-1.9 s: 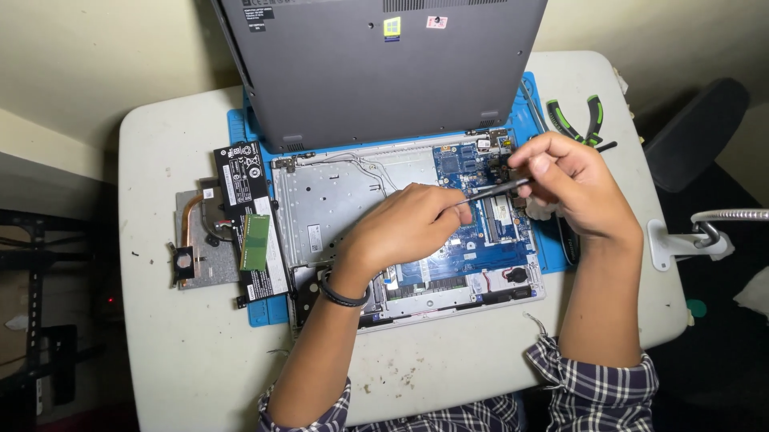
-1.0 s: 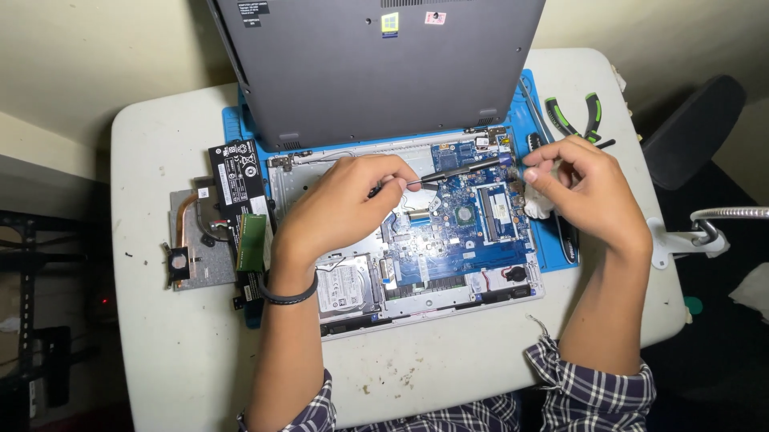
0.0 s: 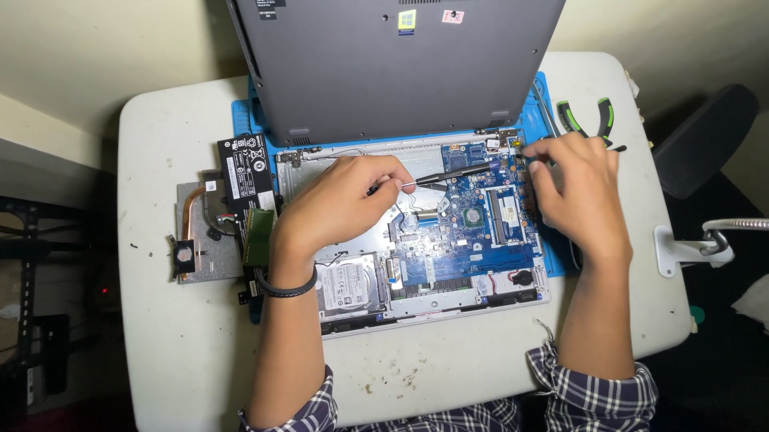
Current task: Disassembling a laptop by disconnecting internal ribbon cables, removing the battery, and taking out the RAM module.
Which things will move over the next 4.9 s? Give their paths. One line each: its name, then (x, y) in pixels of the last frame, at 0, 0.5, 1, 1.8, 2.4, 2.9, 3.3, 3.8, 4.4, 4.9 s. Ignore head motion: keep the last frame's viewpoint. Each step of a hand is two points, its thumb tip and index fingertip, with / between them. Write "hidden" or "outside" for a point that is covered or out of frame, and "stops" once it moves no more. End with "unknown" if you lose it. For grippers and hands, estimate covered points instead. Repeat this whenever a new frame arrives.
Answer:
black precision screwdriver with blue cap: (440, 176) (438, 185) (438, 184) (420, 187) (416, 178) (411, 179) (407, 179) (404, 178) (406, 186) (414, 182)
left hand: (388, 181)/(408, 197) (387, 186)/(398, 204) (385, 184)/(394, 205) (377, 188)/(390, 204) (366, 184)/(380, 198) (364, 182)/(377, 198) (364, 183)/(378, 197) (360, 183)/(376, 197) (372, 198)/(376, 201) (392, 231)/(388, 203)
right hand: (537, 163)/(525, 156) (503, 169)/(486, 154) (501, 155)/(493, 146) (433, 224)/(441, 211) (388, 284)/(392, 281) (390, 280)/(404, 283) (391, 280)/(400, 276) (390, 280)/(402, 271) (385, 287)/(401, 288) (386, 281)/(403, 285)

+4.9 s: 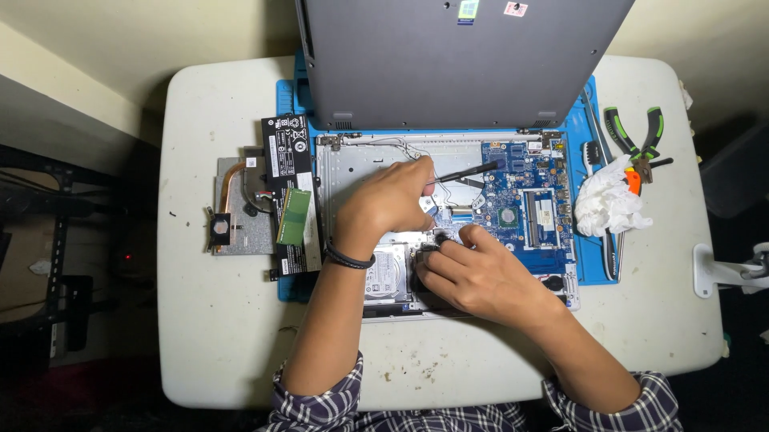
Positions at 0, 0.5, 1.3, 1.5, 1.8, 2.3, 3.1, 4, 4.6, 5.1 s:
black precision screwdriver with blue cap: (454, 175) (453, 176) (455, 180) (455, 180) (456, 184) (455, 184) (510, 193) (502, 193) (506, 202) (538, 215)
left hand: (426, 223)/(424, 195) (423, 218)/(422, 196) (417, 218)/(421, 199) (420, 218)/(422, 200) (425, 225)/(424, 203) (435, 224)/(425, 202) (467, 195)/(466, 205) (456, 196)/(459, 207) (465, 205)/(461, 214) (485, 287)/(502, 216)
right hand: (419, 272)/(435, 277) (447, 265)/(461, 268) (468, 277)/(472, 280) (466, 283)/(464, 283) (465, 283)/(466, 285) (479, 266)/(485, 267) (575, 221)/(555, 225) (587, 231)/(575, 238) (540, 279)/(557, 304) (535, 279)/(550, 304)

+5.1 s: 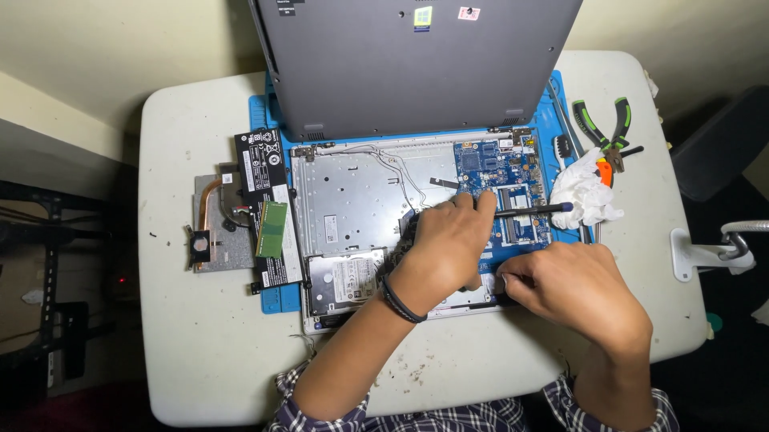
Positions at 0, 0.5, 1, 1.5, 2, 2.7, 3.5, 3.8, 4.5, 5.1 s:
black precision screwdriver with blue cap: (514, 211) (528, 217) (534, 220) (532, 218) (621, 156) (616, 134) (628, 136) (629, 138) (637, 146) (619, 146)
left hand: (469, 286)/(480, 215) (476, 286)/(490, 215) (475, 283)/(492, 216) (477, 284)/(491, 223) (499, 210)/(502, 159) (480, 181)/(482, 157) (496, 167)/(503, 137) (506, 169)/(510, 138) (442, 131)/(461, 136) (440, 161)/(443, 159)
right hand: (514, 274)/(530, 298) (520, 276)/(530, 298) (516, 277)/(530, 303) (571, 194)/(563, 200) (672, 135)/(657, 143) (666, 113)/(656, 128) (693, 120)/(677, 132) (694, 122)/(676, 133) (698, 138)/(681, 147) (671, 137)/(662, 148)

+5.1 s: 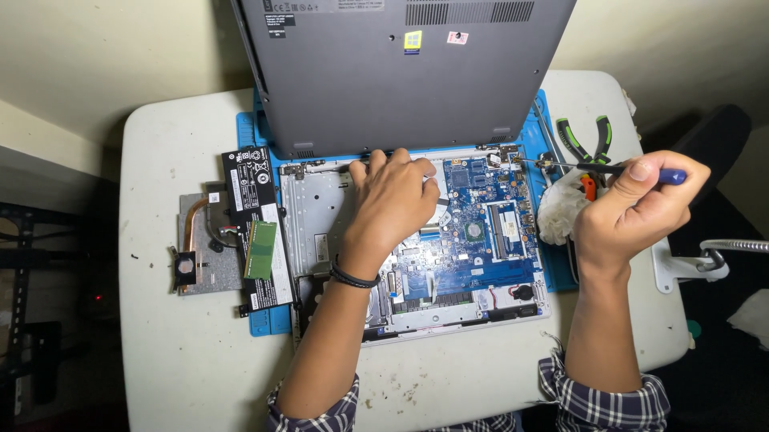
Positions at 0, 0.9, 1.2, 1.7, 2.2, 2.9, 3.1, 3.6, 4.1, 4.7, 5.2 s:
black precision screwdriver with blue cap: (603, 168) (589, 163) (579, 149) (573, 133) (571, 125) (578, 123) (578, 125) (574, 126) (576, 126) (578, 126) (594, 136)
left hand: (429, 179)/(432, 176) (428, 180)/(431, 176) (428, 180)/(431, 175) (428, 179)/(432, 174) (429, 180)/(429, 179) (428, 181)/(432, 176) (428, 181)/(432, 176) (428, 182)/(431, 176) (427, 181)/(432, 174) (428, 180)/(431, 178) (468, 179)/(472, 177)
right hand: (653, 162)/(644, 171) (629, 151)/(624, 159) (619, 130)/(608, 143) (610, 110)/(609, 106) (601, 109)/(602, 110) (600, 93)/(624, 99) (599, 122)/(605, 102) (585, 100)/(624, 98) (613, 122)/(613, 104) (619, 122)/(622, 105) (625, 118)/(662, 107)

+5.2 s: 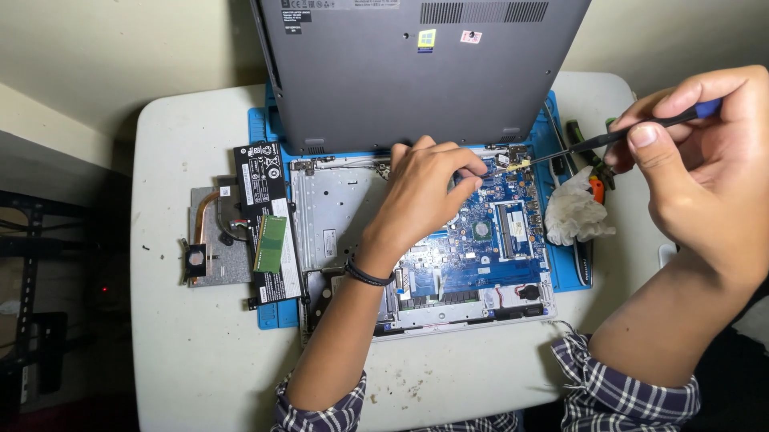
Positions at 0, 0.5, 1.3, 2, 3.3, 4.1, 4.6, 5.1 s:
black precision screwdriver with blue cap: (608, 138) (610, 137) (611, 146) (602, 165) (548, 219) stops
left hand: (478, 179)/(483, 177) (467, 168)/(475, 165) (491, 179)/(495, 171) (459, 187)/(463, 176) (425, 326)/(426, 243) (446, 335)/(468, 273) (472, 329)/(476, 284) (475, 326)/(490, 276)
right hand: (640, 120)/(678, 109) (641, 118)/(679, 108) (643, 133)/(683, 117) (605, 164)/(658, 153) (552, 245)/(555, 230) (554, 246)/(551, 232) (551, 234)/(552, 258) (559, 227)/(553, 235)

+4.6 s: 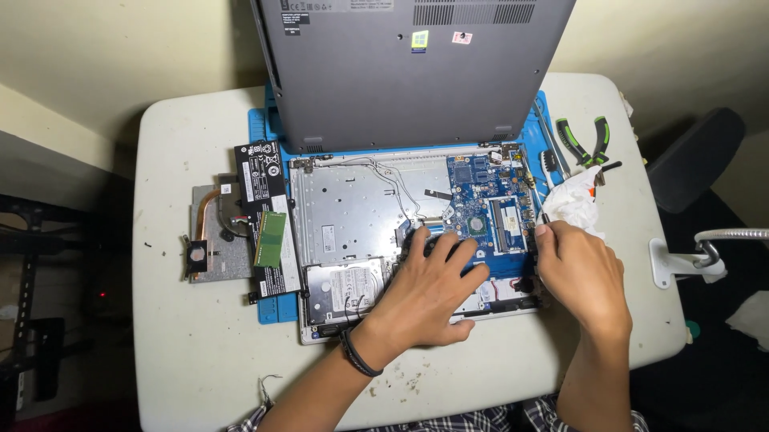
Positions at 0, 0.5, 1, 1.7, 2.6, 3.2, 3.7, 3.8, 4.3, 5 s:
left hand: (469, 321)/(473, 277) (473, 318)/(486, 270) (464, 312)/(465, 298) (465, 308)/(465, 300) (485, 293)/(487, 316) (482, 293)/(486, 319) (482, 295)/(485, 321) (483, 294)/(487, 319) (479, 298)/(488, 307) (496, 289)/(498, 310)
right hand: (545, 228)/(547, 252) (552, 221)/(547, 230) (510, 278)/(514, 268) (556, 251)/(552, 253) (568, 270)/(556, 280) (556, 297)/(562, 314) (560, 297)/(564, 313) (559, 298)/(565, 314) (557, 299)/(564, 312) (564, 300)/(571, 314)

